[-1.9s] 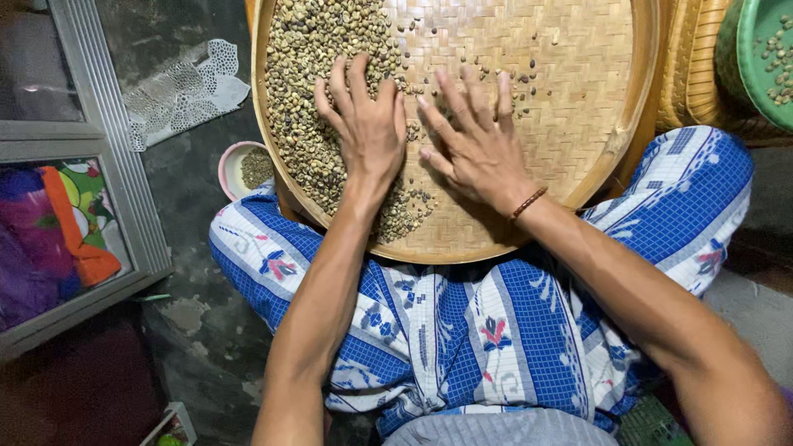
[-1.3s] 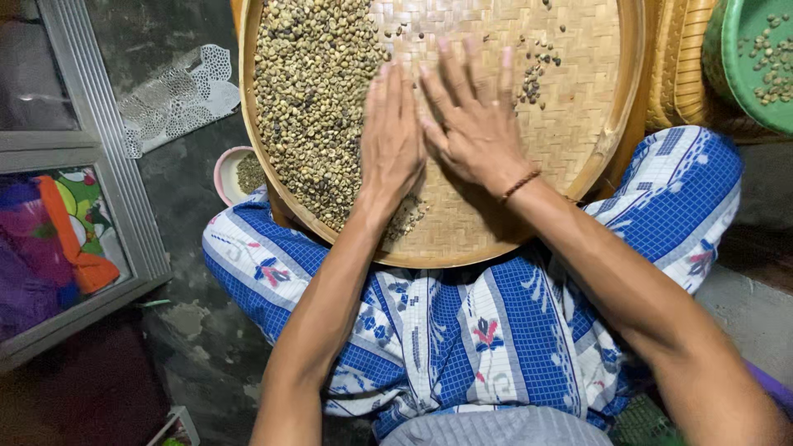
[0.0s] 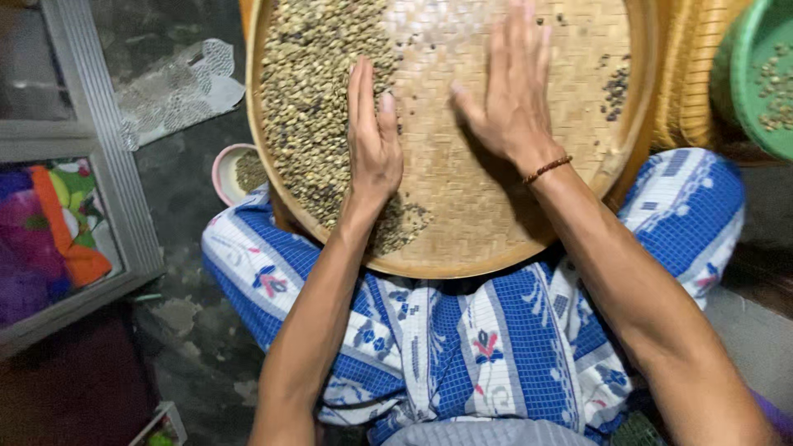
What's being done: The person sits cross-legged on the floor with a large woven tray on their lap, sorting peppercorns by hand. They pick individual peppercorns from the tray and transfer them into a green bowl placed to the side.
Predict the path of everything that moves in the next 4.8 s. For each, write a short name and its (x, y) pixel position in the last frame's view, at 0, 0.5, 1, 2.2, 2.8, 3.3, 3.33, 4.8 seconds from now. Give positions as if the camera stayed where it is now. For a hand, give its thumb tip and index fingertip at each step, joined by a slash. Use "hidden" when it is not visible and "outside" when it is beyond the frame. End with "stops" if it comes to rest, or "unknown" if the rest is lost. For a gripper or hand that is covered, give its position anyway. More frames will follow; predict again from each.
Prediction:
small pile of pale peppercorns: hidden (344, 75) (441, 125) (464, 117) (463, 118) (455, 113) stops
left hand: (385, 99)/(368, 62) (300, 83)/(334, 53) (439, 110)/(421, 69) (441, 101)/(435, 50) (439, 185)/(430, 177) (422, 177)/(416, 176) (422, 177)/(416, 176) (403, 132)/(404, 141)
right hand: (450, 82)/(499, 8) (352, 85)/(352, 43) (461, 109)/(458, 88) (455, 152)/(484, 71) (482, 129)/(505, 86) (473, 191)/(478, 185) (473, 188)/(480, 185) (444, 150)/(453, 143)

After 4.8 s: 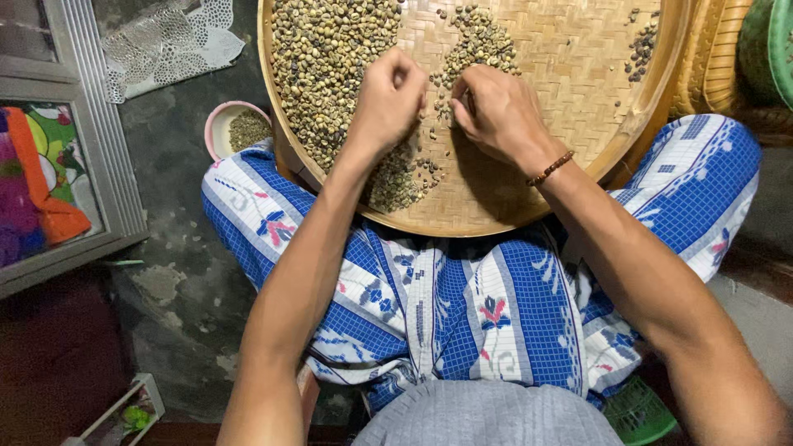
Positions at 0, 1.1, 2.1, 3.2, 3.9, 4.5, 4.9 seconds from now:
left hand: (419, 72)/(418, 84) (412, 75)/(417, 93) (431, 100)/(427, 100) (433, 86)/(433, 76) (439, 81)/(440, 87) (444, 93)/(445, 92) (448, 93)/(450, 89)
right hand: (457, 100)/(467, 93) (474, 86)/(473, 86) (495, 74)/(498, 68) (468, 103)/(473, 100) (474, 91)/(473, 90) (516, 52)/(519, 52) (472, 101)/(479, 92)

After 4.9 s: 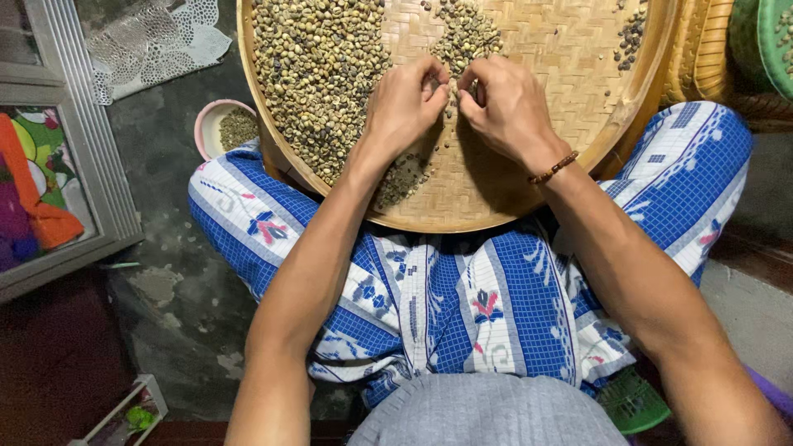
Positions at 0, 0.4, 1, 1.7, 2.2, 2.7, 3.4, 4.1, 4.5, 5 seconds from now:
left hand: (439, 86)/(440, 82) (429, 70)/(432, 69) (438, 86)/(438, 83) (419, 85)/(418, 83) (398, 46)/(401, 56) (433, 85)/(426, 82) (420, 102)/(415, 102) (425, 73)/(424, 67) (434, 76)/(429, 76) (430, 80)/(427, 78)
right hand: (463, 94)/(470, 85) (462, 93)/(469, 86) (468, 83)/(468, 80) (457, 81)/(463, 78) (451, 90)/(459, 88) (447, 87)/(457, 78) (476, 76)/(473, 75) (461, 78)/(462, 72) (517, 54)/(522, 54) (495, 90)/(494, 75)

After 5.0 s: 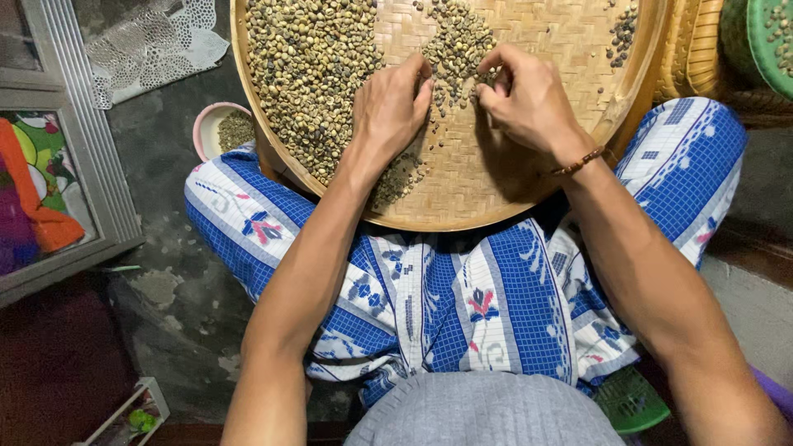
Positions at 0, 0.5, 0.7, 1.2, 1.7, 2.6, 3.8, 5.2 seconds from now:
left hand: (424, 79)/(420, 77) (422, 72)/(426, 81) (442, 117)/(427, 107) (460, 101)/(459, 100) (464, 98)/(457, 99) (469, 95)/(469, 98) (458, 85)/(454, 91) (452, 93)/(447, 87)
right hand: (489, 88)/(487, 73) (468, 106)/(474, 104) (491, 78)/(490, 76) (493, 107)/(484, 96) (509, 108)/(510, 102) (520, 74)/(524, 73) (495, 100)/(493, 99) (518, 66)/(516, 57)

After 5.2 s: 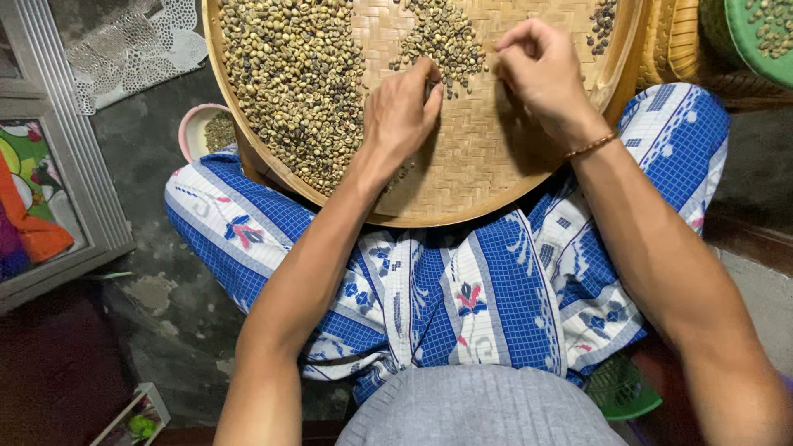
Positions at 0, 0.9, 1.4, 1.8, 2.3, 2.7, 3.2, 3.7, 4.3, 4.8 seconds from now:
left hand: (435, 84)/(430, 79) (449, 73)/(446, 84) (447, 69)/(448, 77) (440, 60)/(443, 66) (450, 92)/(448, 89) (447, 88)/(447, 85) (448, 73)/(450, 72) (447, 77)/(445, 78) (462, 78)/(456, 81) (420, 36)/(429, 52)
right hand: (501, 53)/(499, 44) (475, 85)/(473, 76) (508, 43)/(510, 43) (490, 71)/(488, 66) (521, 44)/(523, 45) (483, 71)/(481, 67) (512, 46)/(519, 51) (474, 86)/(477, 83) (506, 51)/(511, 49) (486, 72)/(488, 71)

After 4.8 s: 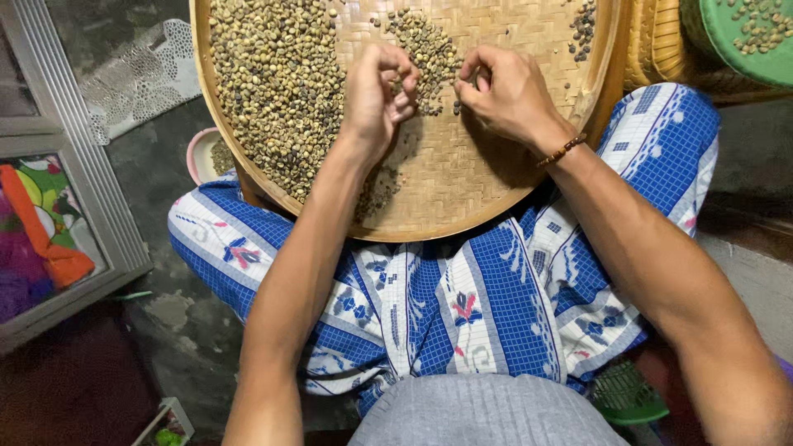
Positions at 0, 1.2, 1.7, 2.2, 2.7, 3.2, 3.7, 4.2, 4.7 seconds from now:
small pile of pale peppercorns: (425, 53) (425, 53) (425, 53) (434, 50) (438, 62) (460, 65) (452, 41) (486, 22) (486, 22)
left hand: (394, 53)/(404, 68) outside outside (393, 102)/(384, 89) (370, 106)/(363, 102) (417, 104)/(413, 95) (488, 97)/(458, 37) (506, 102)/(503, 85) (469, 28)/(465, 24)
right hand: (465, 81)/(467, 80) outside (560, 78)/(573, 56) (407, 144)/(389, 80) (418, 137)/(433, 54) (503, 41)/(519, 13) (519, 105)/(529, 99) (551, 21)/(557, 21) (525, 48)/(530, 49)

